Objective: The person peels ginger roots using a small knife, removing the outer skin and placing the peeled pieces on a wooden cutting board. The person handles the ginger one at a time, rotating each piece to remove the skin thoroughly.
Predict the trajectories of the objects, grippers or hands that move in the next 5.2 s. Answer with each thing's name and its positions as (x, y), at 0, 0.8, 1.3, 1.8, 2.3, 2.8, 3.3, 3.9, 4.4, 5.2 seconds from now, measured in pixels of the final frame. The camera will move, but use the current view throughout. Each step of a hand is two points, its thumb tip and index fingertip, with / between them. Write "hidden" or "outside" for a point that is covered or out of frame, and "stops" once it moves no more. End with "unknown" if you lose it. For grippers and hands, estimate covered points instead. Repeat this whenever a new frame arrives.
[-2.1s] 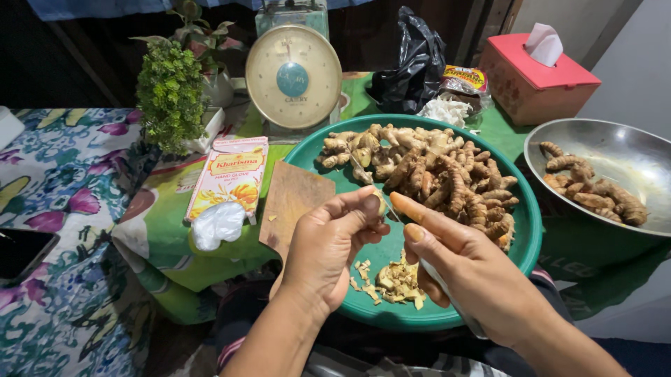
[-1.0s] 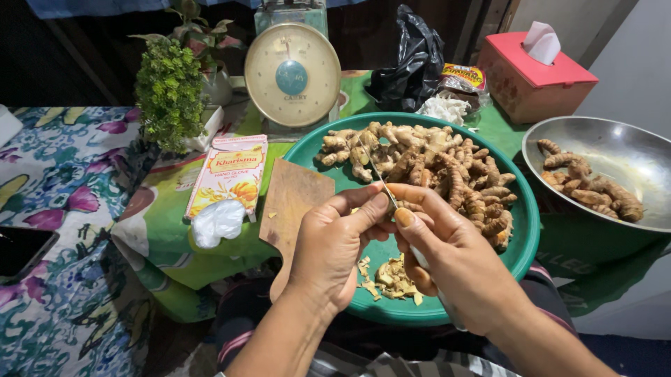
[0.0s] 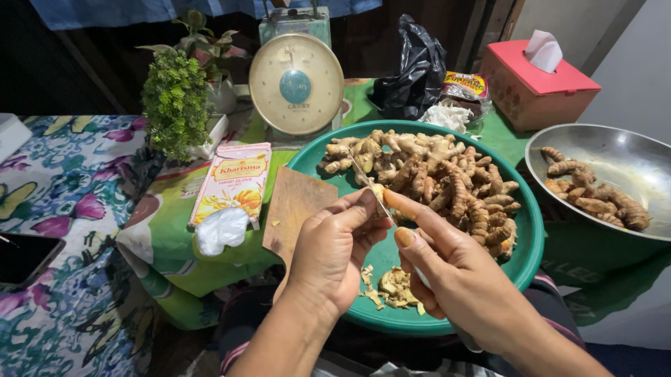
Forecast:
small steel knife: (410, 251) (407, 250) (408, 249) (430, 241) (427, 250) (407, 254) (409, 262) (407, 255) (403, 251) (411, 247)
small rounded ginger piece: (377, 196) (381, 202) (380, 203) (383, 211) (370, 208) (369, 205) (365, 207) (365, 204) (366, 211) (374, 213)
left hand: (368, 196)/(378, 193) (374, 199)/(380, 195) (374, 200)/(383, 198) (370, 202)/(383, 195) (363, 205)/(371, 199) (359, 205)/(365, 202) (359, 209)/(362, 199) (361, 207)/(364, 195) (362, 207)/(365, 201) (374, 211)/(378, 209)
right hand: (406, 240)/(392, 204) (406, 232)/(385, 207) (403, 222)/(382, 202) (429, 210)/(408, 220) (418, 221)/(396, 207) (397, 248)/(384, 213) (403, 245)/(384, 213) (403, 241)/(384, 212) (393, 229)/(378, 215) (404, 226)/(391, 220)

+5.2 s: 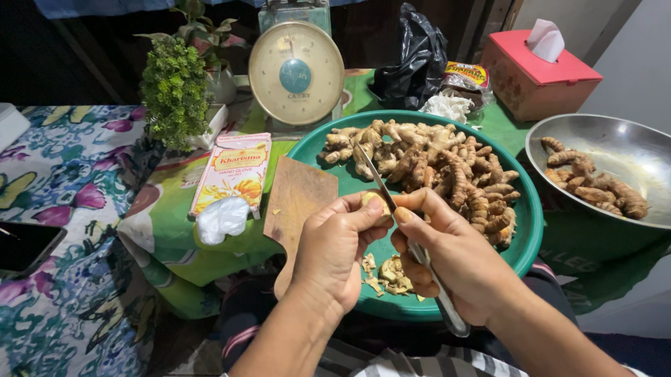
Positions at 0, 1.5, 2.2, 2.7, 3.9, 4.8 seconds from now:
small steel knife: (412, 238) (413, 237) (411, 243) (427, 239) (427, 251) (457, 243)
small rounded ginger piece: (375, 204) (382, 207) (373, 202) (384, 205) (390, 195) (425, 194)
left hand: (375, 202)/(379, 200) (383, 204)/(382, 200) (372, 199)/(374, 193) (379, 202)/(386, 197) (386, 204)/(386, 187) (430, 199)/(434, 191)
right hand: (405, 217)/(392, 211) (409, 220)/(393, 203) (404, 225)/(385, 203) (423, 208)/(399, 203) (420, 233)/(405, 199) (457, 225)/(435, 207)

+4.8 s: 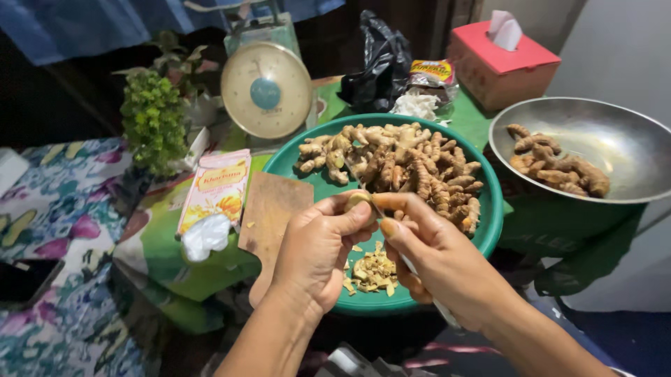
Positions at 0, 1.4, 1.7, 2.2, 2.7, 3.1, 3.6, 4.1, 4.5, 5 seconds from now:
small steel knife: (394, 242) (364, 257) (362, 254) (365, 257) (380, 258) (374, 253) (374, 243) (385, 246) (351, 252) (351, 250)
small rounded ginger piece: (359, 202) (318, 219) (314, 218) (316, 225) (316, 226) (322, 228) (310, 232) (319, 219) (314, 208) (315, 212)
left hand: (363, 206)/(367, 198) (332, 225)/(325, 207) (327, 225)/(321, 209) (331, 231)/(325, 214) (317, 225)/(311, 216) (311, 222)/(308, 222) (314, 228)/(309, 218) (307, 221)/(304, 203) (307, 216)/(306, 203) (311, 222)/(313, 206)
right hand: (390, 226)/(370, 213) (347, 246)/(331, 218) (355, 243)/(336, 215) (356, 243)/(335, 225) (371, 228)/(355, 235) (364, 227)/(349, 222) (365, 216)/(354, 228) (375, 225)/(361, 212) (340, 251)/(332, 212) (340, 248)/(330, 217)

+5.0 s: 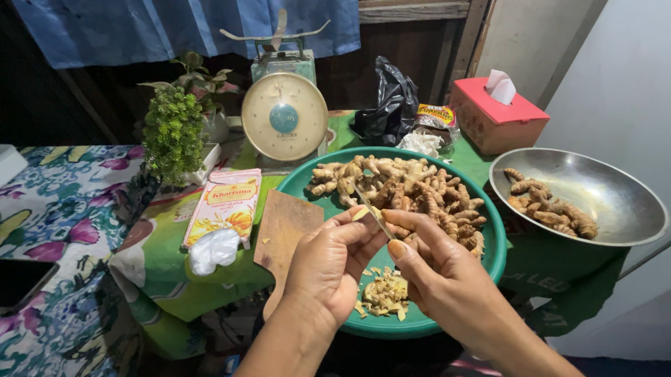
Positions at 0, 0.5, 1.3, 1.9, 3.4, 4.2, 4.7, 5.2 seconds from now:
small steel knife: (401, 251) (428, 267) (393, 259) (394, 254) (394, 254) (427, 266) (398, 254) (435, 277)
small rounded ginger piece: (367, 215) (366, 230) (361, 221) (365, 223) (362, 222) (376, 227) (370, 230) (317, 240)
left hand: (364, 222)/(365, 210) (357, 226)/(356, 217) (358, 229)/(354, 210) (366, 228)/(362, 211) (364, 232)/(365, 208) (370, 233)/(368, 217) (371, 238)/(366, 224) (319, 244)/(318, 235)
right hand: (393, 246)/(382, 220) (415, 215)/(392, 249) (384, 255)/(379, 226) (385, 244)/(374, 231) (386, 253)/(371, 230) (417, 222)/(400, 245) (392, 257)/(376, 233) (421, 237)/(405, 251)

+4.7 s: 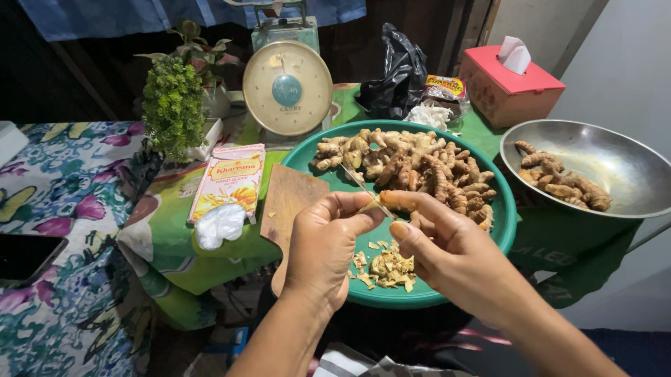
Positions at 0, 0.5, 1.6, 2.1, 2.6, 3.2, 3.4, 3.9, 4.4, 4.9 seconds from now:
small steel knife: (404, 228) (440, 252) (455, 238) (448, 243) (402, 249) (400, 249) (401, 246) (405, 236) stops
small rounded ginger piece: (374, 204) (319, 215) (330, 215) hidden hidden hidden hidden hidden hidden hidden
small ginger chunk: hidden hidden hidden (375, 227) (370, 216) (368, 214) (369, 214) (381, 233) (371, 214) (379, 223)
left hand: (375, 213)/(370, 198) (322, 219)/(320, 210) (374, 269)/(380, 262) (380, 227)/(379, 226) (362, 218)/(359, 215) (360, 211)/(360, 211) (359, 215)/(358, 213) (377, 221)/(372, 212) (363, 209)/(360, 204) (370, 217)/(368, 207)
right hand: (398, 232)/(381, 207) (426, 211)/(409, 226) (433, 224)/(423, 233) (440, 216)/(420, 231) (395, 241)/(387, 212) (394, 250)/(386, 218) (394, 248)/(387, 216) (394, 232)/(385, 213) (394, 243)/(386, 207) (393, 234)/(387, 224)

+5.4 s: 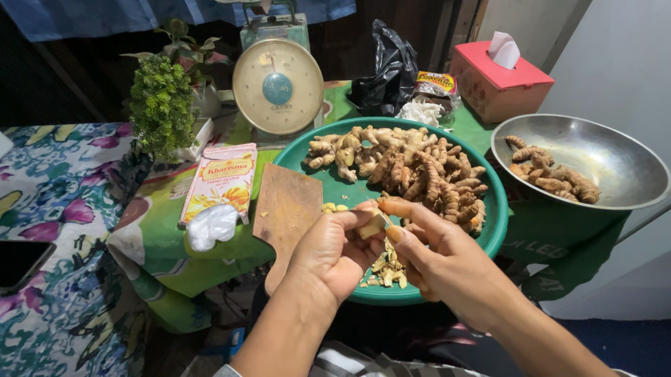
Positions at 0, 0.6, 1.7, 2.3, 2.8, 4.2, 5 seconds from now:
small steel knife: (401, 234) (415, 243) (403, 233) (435, 242) (411, 229) (404, 231) (413, 232)
small ginger chunk: (371, 225) (376, 226) (372, 219) (381, 212) (381, 210) (369, 205) (372, 203)
left hand: (365, 211)/(366, 206) (373, 216)/(377, 205) (368, 209)/(371, 203) (373, 203)/(379, 199) (371, 206)/(373, 193) stops
right hand: (389, 229)/(375, 206) (398, 218)/(400, 229) (394, 227)/(381, 203) (424, 203)/(408, 213) (404, 219)/(389, 202) (394, 235)/(388, 212) (406, 226)/(389, 201)

